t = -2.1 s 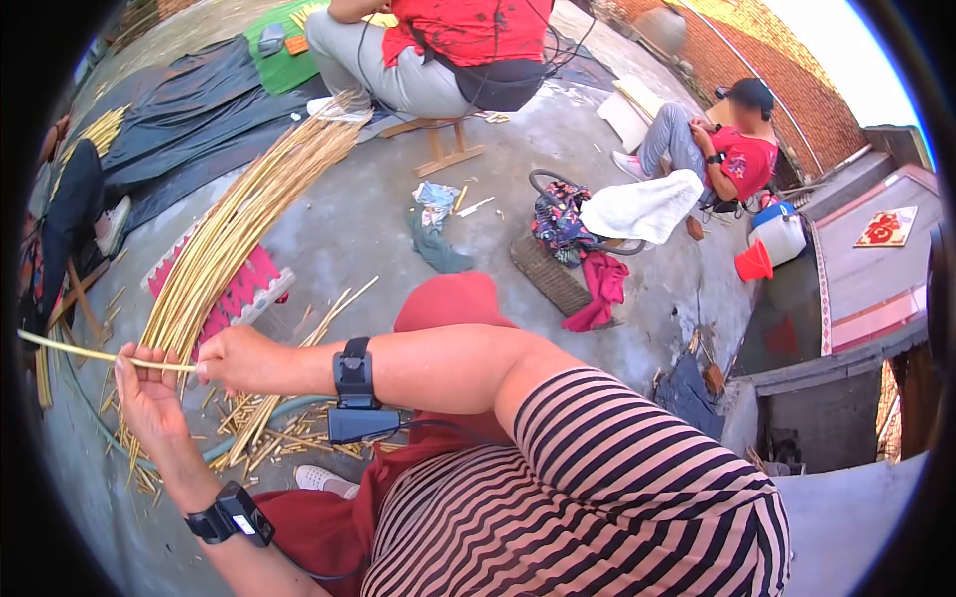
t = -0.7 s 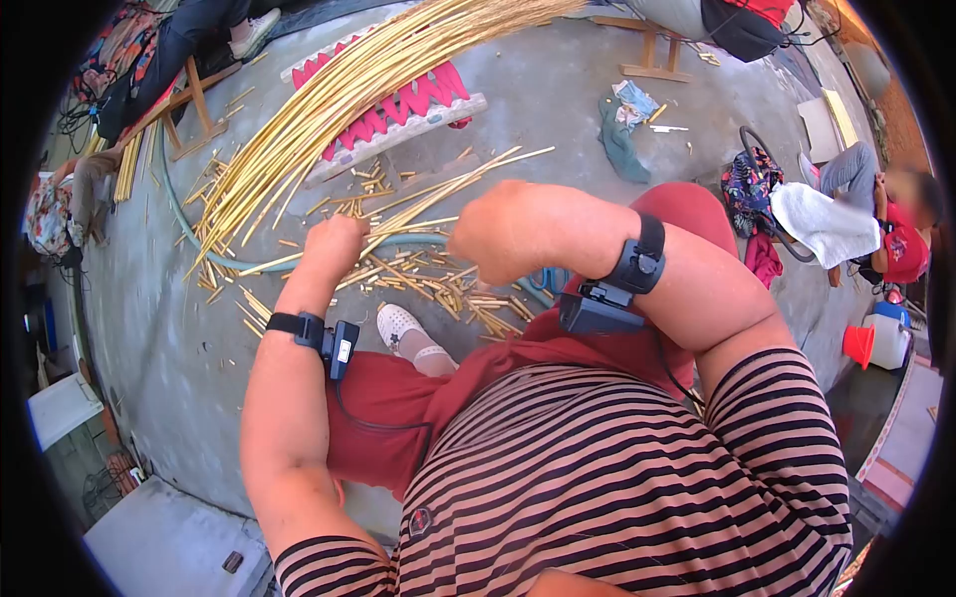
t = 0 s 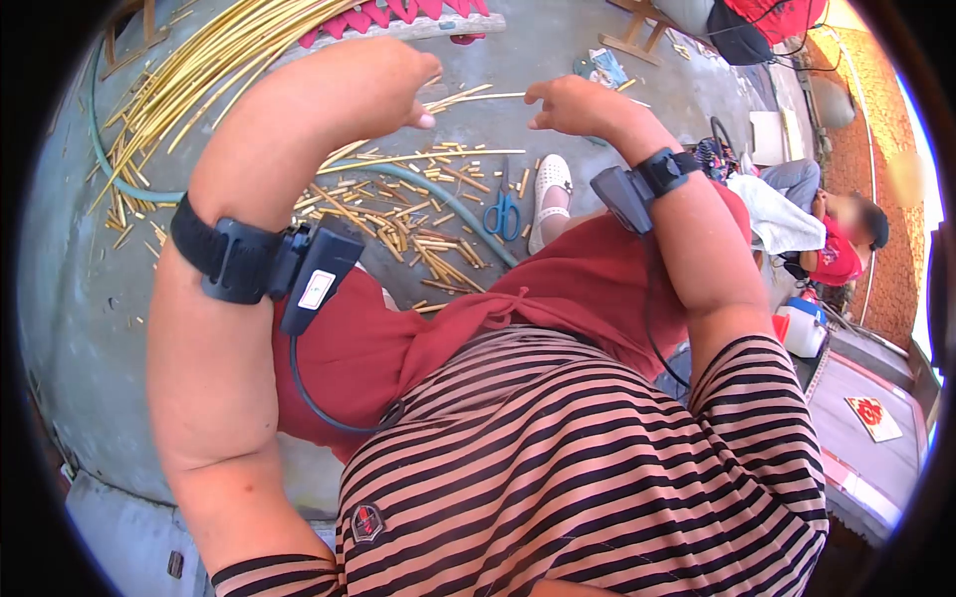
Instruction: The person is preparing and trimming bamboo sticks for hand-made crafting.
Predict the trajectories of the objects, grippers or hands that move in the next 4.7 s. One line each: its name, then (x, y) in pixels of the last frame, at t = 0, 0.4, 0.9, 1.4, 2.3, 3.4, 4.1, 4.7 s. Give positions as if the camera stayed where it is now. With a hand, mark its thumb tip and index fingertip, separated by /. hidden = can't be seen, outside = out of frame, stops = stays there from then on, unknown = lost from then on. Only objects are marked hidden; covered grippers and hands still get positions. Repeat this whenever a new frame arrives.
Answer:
left hand: (413, 119)/(426, 73) (522, 86)/(528, 53) (520, 114)/(524, 88) (612, 155)/(628, 145) (399, 38)/(391, 43) (297, 51)/(298, 55) (245, 71)/(253, 74) (285, 79)/(284, 74)
right hand: (536, 124)/(532, 99) (577, 203)/(572, 172) (784, 328)/(777, 315) (767, 305)/(756, 297) (835, 305)/(826, 296) (812, 300)/(803, 295) (679, 297)/(702, 298) (688, 286)/(697, 278)

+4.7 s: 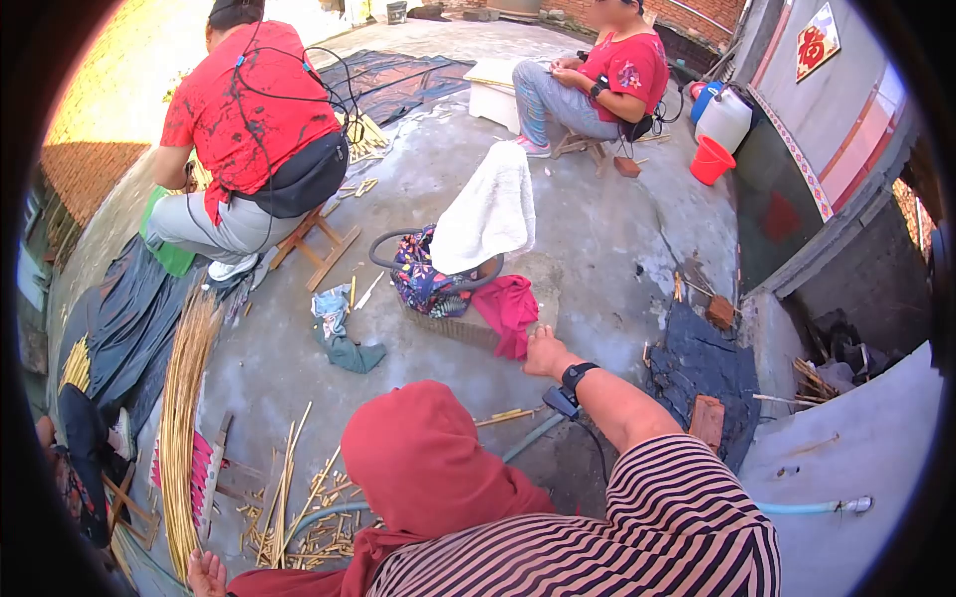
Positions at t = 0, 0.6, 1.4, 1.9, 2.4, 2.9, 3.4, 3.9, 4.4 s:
left hand: (194, 562)/(197, 552) (191, 558)/(196, 550) (176, 565)/(182, 563) (182, 559)/(186, 557) (193, 549)/(199, 548) (212, 520)/(225, 534) (309, 509)/(301, 504) (296, 510)/(287, 502) (268, 497)/(265, 490)
right hand: (527, 362)/(534, 336) (531, 362)/(536, 343) (530, 365)/(533, 346) (530, 360)/(536, 337) (524, 363)/(532, 333) (395, 361)/(396, 360) (292, 478)/(283, 466) (293, 529)/(280, 518) (294, 533)/(285, 522)

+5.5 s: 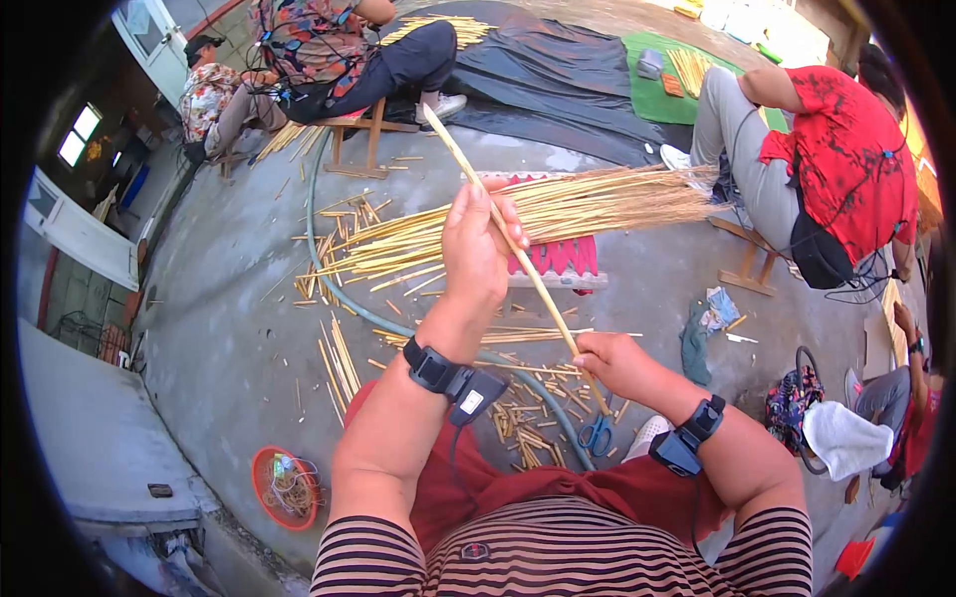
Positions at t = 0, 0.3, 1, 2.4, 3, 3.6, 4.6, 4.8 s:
thick bamboo stick: (515, 246) (529, 255) (560, 282) (535, 245) (522, 239) (505, 202) (510, 205) (489, 204)
left hand: (477, 187)/(501, 183) (501, 192)/(511, 181) (488, 214)/(512, 223) (501, 216)/(526, 227) (494, 211)/(513, 221) (542, 238)/(541, 233) (550, 258)/(555, 255) (532, 239)/(532, 238)
right hand: (576, 362)/(582, 355) (567, 335)/(567, 311) (568, 299)/(573, 303) (586, 304)/(591, 305) (586, 309)/(593, 302) (577, 306)/(571, 314) (575, 304)/(561, 320) (568, 308)/(568, 309)

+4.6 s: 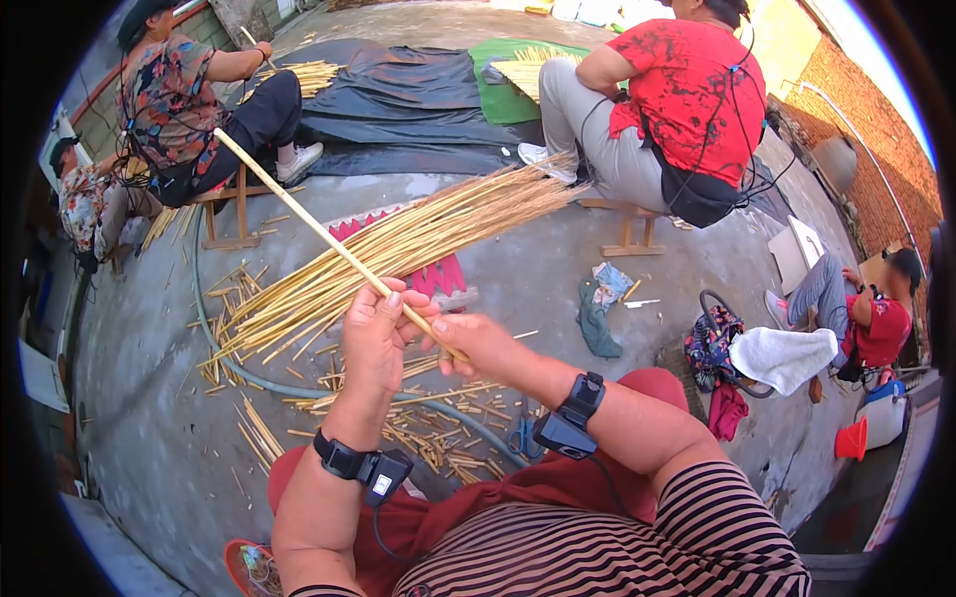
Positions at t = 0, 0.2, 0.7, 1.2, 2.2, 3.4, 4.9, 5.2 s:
thick bamboo stick: (344, 252) (326, 257) (344, 264) (384, 282) (359, 270) (369, 307) (341, 289) (365, 306)
left hand: (394, 292)/(399, 287) (373, 279)/(374, 277) (377, 275)/(382, 277) (402, 289)/(405, 292) (348, 271)/(382, 271) (335, 264)/(345, 261) (294, 260)/(300, 257) (329, 273)/(337, 267)
right hand: (433, 327)/(427, 346) (431, 333)/(434, 334) (436, 327)/(432, 339) (445, 327)/(426, 346) (425, 379)/(430, 390) (406, 349)/(397, 368) (410, 341)/(413, 353) (400, 349)/(393, 359)

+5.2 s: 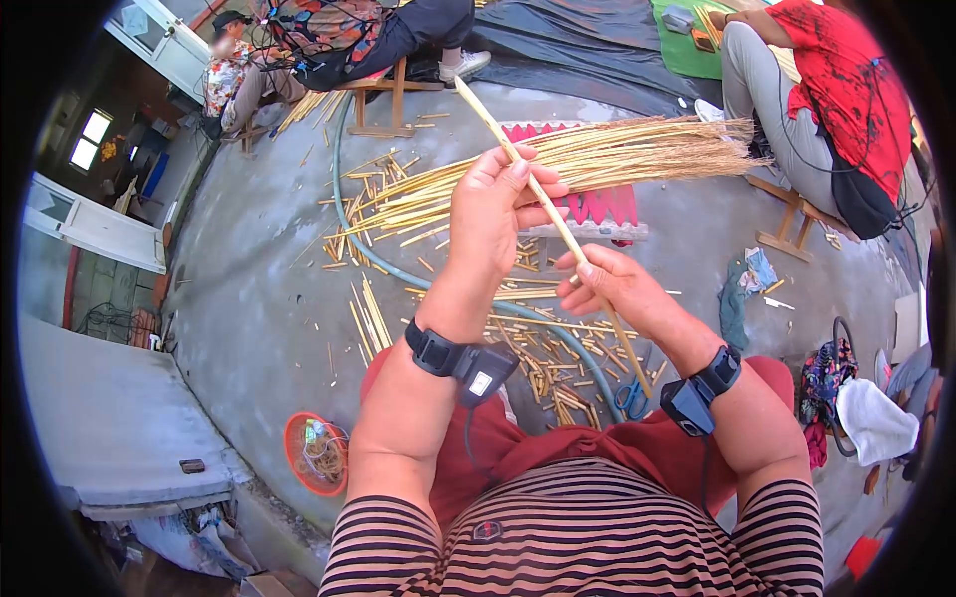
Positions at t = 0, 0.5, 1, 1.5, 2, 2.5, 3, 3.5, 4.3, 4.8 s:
thick bamboo stick: (548, 207) (560, 219) (535, 256) (682, 212) (679, 205) (300, 313) (376, 383) (378, 333) stops
left hand: (524, 159)/(533, 156) (564, 167)/(562, 146) (533, 165)/(512, 144) (635, 246)/(647, 258) (622, 279)/(620, 268) (306, 378)/(307, 358) (393, 424)/(384, 412) (320, 366)/(324, 367) (577, 322)/(582, 307) (581, 314)/(582, 312)
right hand: (578, 262)/(563, 271) (599, 263)/(570, 286) (559, 293)/(540, 325) (731, 160)/(703, 158) (749, 162)/(728, 154) (715, 195)/(685, 185) (703, 229)/(685, 225) (692, 231)/(674, 230) (841, 253)/(836, 240) (815, 271)/(802, 251)

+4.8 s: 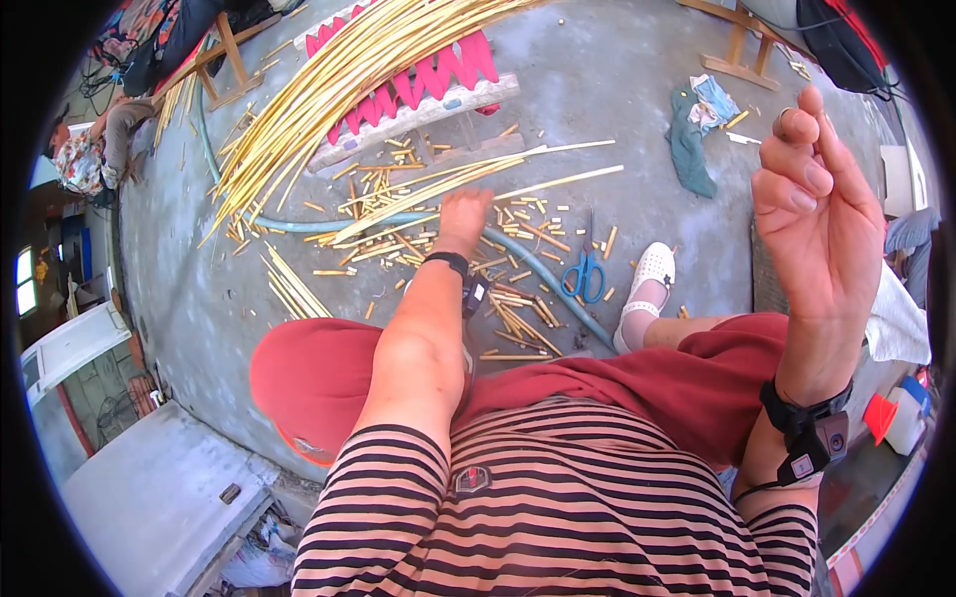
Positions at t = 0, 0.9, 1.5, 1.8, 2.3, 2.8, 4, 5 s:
thin bamboo stick: (530, 188) (519, 188) (510, 188) (436, 304) stops
long slender bamboo stick: (485, 164) (485, 164) (432, 208) (299, 304) (133, 200) (308, 134) (147, 213) (218, 210)
left hand: (485, 203)/(487, 200) (459, 181)/(458, 173) (450, 206)/(454, 199) (357, 281)/(381, 263) (72, 232)/(83, 182) (324, 74)/(341, 73) (144, 184)/(149, 164) (190, 144)/(206, 120)
right hand: (830, 130)/(799, 87) (767, 179)/(730, 164) (548, 285)/(538, 273) (510, 289)/(496, 258) (266, 208)/(261, 236) (357, 158)/(341, 179) (421, 285)/(415, 283) (352, 176)/(327, 251)

